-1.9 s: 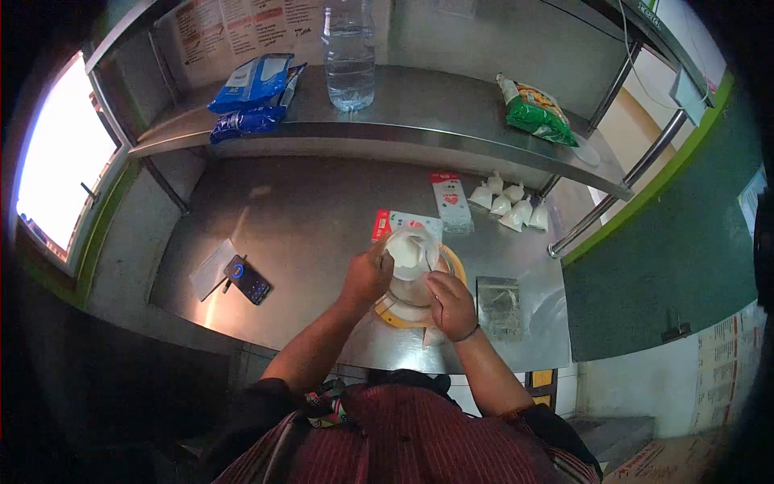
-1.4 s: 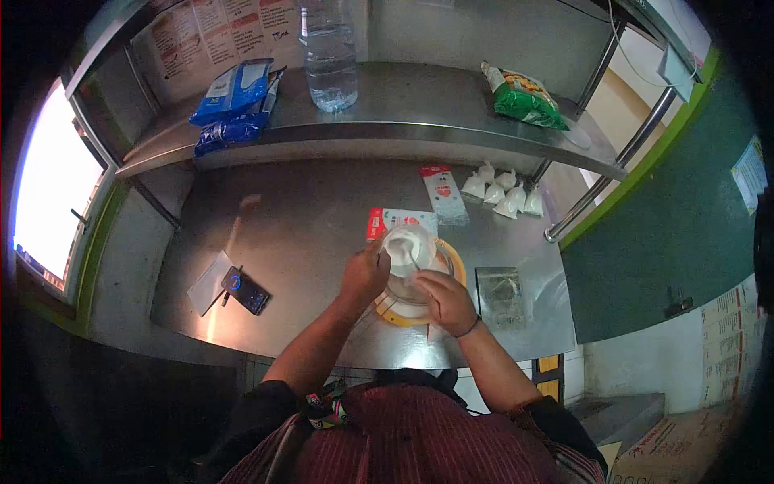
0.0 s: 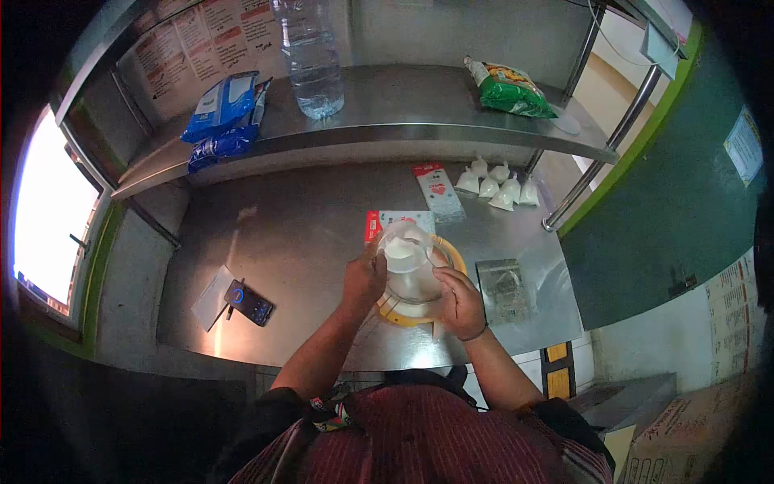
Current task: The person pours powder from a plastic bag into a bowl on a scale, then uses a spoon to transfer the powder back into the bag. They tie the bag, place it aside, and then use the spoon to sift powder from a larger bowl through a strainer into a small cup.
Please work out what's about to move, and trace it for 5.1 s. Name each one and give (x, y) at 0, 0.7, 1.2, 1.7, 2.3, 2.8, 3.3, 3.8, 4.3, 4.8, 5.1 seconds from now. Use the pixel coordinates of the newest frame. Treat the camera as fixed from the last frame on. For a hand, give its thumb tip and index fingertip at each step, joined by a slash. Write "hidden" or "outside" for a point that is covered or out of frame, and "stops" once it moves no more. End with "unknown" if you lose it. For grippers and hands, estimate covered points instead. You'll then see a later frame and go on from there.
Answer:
metal spoon: (429, 263) (421, 274) (423, 272) (421, 272) (420, 274) (420, 273) (419, 273) (416, 276) (438, 271) stops
right hand: (445, 283)/(438, 269) (433, 294)/(427, 285) (435, 291)/(429, 282) (433, 292)/(428, 283) (435, 293)/(431, 285) (433, 290)/(427, 283) (432, 292)/(426, 284) (430, 295)/(423, 285) (480, 273)/(466, 268) (475, 265)/(463, 262) (473, 263)/(461, 260)

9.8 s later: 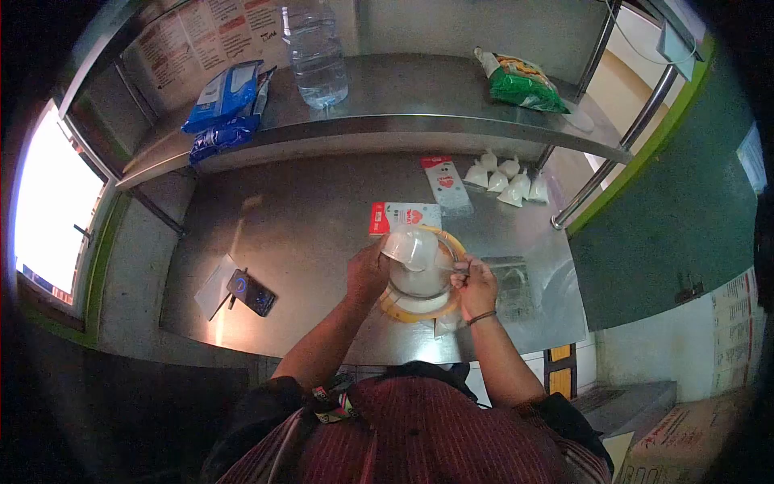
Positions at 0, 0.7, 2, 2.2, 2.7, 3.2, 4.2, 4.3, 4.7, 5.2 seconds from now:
translucent plastic cup: (411, 248) (411, 241) (493, 246) (503, 265) (509, 277) stops
metal spoon: (440, 269) (436, 268) (447, 290) (452, 294) (456, 284) (460, 275) (474, 271) (474, 271) (475, 263) (469, 249)
small clear plastic bag: (447, 324) (447, 324) (447, 324) (447, 324) (447, 324) (447, 324) (466, 332) (464, 332) (451, 319) (434, 283)
left hand: (385, 252)/(386, 233) (389, 249)/(387, 229) (474, 235)/(469, 232) (487, 253)/(483, 250) (491, 268)/(483, 270) (455, 340)/(445, 338) (467, 341)/(461, 320) (471, 345)/(466, 323) (473, 333)/(464, 309) (450, 306)/(441, 278)
right hand: (476, 257)/(464, 254) (473, 259)/(463, 255) (478, 284)/(464, 280) (480, 287)/(466, 284) (482, 288)/(468, 284) (500, 270)/(487, 267) (510, 259)/(499, 256) (510, 258)/(500, 255) (514, 247)/(503, 244) (515, 221)/(501, 221)

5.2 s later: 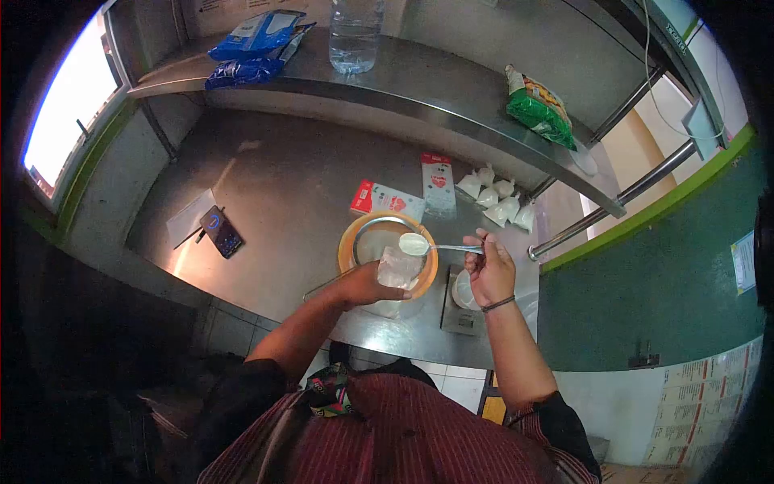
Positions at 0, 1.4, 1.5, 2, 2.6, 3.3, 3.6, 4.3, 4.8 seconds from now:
translucent plastic cup: (467, 290) (467, 290) (467, 290) (467, 290) (467, 290) (467, 290) (467, 290) (467, 290) (483, 289)
metal spoon: (441, 247) (417, 243) (422, 247) (446, 266) (459, 285) (463, 288) (464, 285) (437, 274) (507, 267)
small clear plastic bag: (398, 270) (400, 241) (404, 243) (421, 270) (417, 320) (409, 312) (407, 310) stops
left hand: (407, 295)/(406, 266) (411, 262)/(410, 232) (414, 265)/(411, 233) (433, 288)/(419, 254) (425, 323)/(407, 305) (418, 325)/(402, 297) (410, 321)/(393, 296) (409, 323)/(389, 307) (465, 293)/(451, 287)
right hand: (493, 233)/(480, 230) (439, 261)/(422, 246) (444, 262)/(429, 246) (473, 290)/(466, 278) (503, 282)/(494, 277) (507, 286)/(496, 281) (507, 284)/(499, 280) (465, 283)/(460, 278) (535, 282)/(533, 274)

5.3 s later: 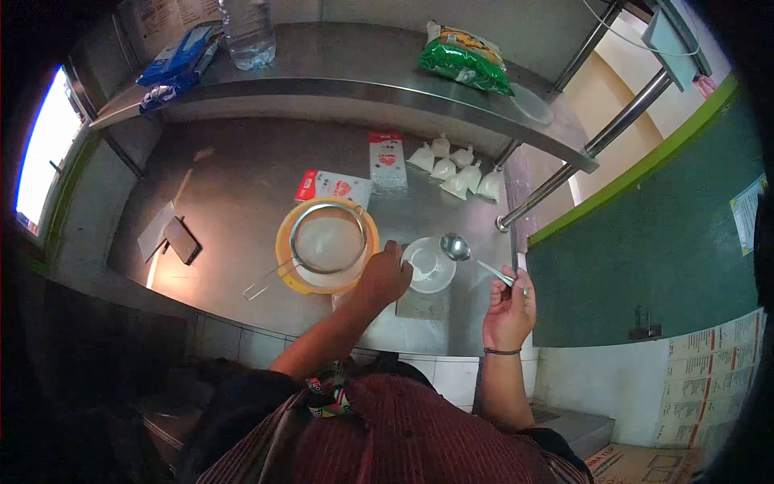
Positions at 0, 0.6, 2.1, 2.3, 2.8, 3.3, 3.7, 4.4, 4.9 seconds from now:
translucent plastic cup: (428, 265) (335, 198) (317, 208) (319, 213) (319, 214) (314, 198) (312, 215) (314, 213) (310, 219)
metal spoon: (479, 261) (353, 238) (345, 224) (350, 226) (351, 228) (336, 222) (344, 223) stops
left hand: (405, 260)/(394, 252) (309, 206)/(298, 211) (290, 213)/(284, 214) (291, 215)/(287, 215) (291, 218)/(285, 216) (293, 210)/(283, 212) (294, 216)/(282, 218) stops
right hand: (522, 279)/(518, 269) (394, 234)/(389, 227) (378, 216)/(373, 211) stops

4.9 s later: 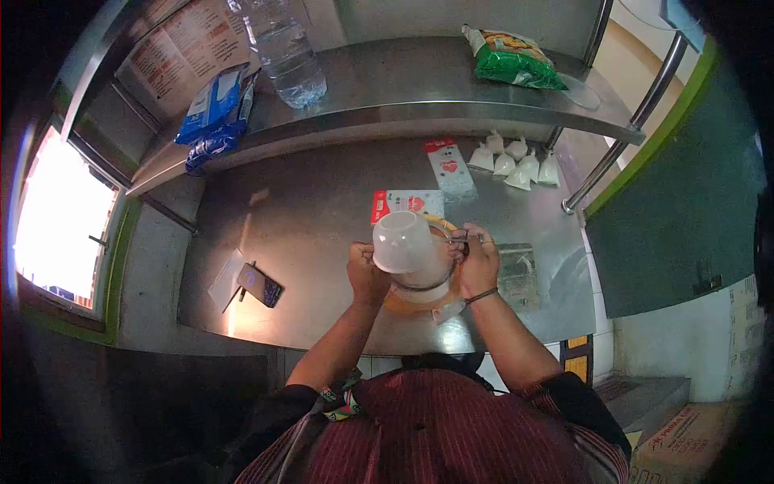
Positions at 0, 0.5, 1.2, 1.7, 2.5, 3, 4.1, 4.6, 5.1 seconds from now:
translucent plastic cup: (402, 242) (402, 247) (395, 231) (401, 238) (513, 250) (519, 269) (490, 279) stops
metal spoon: (441, 238) (440, 243) (435, 248) (440, 251) (444, 276) (453, 286) (464, 261) (470, 259) (470, 254)
left hand: (391, 244)/(373, 247) (389, 246)/(373, 250) (385, 242)/(373, 248) (384, 248)/(371, 249) (483, 246)/(483, 236) (500, 263)/(490, 258) (454, 320)/(432, 301) (461, 311)/(448, 293) (464, 328)/(450, 297)
right hand: (472, 227)/(466, 224) (472, 231)/(465, 227) (474, 235)/(466, 231) (473, 238)/(467, 235) (472, 272)/(464, 267) (469, 272)/(462, 270) (503, 253)/(497, 248) (509, 247)/(503, 242) (516, 233)/(508, 227)

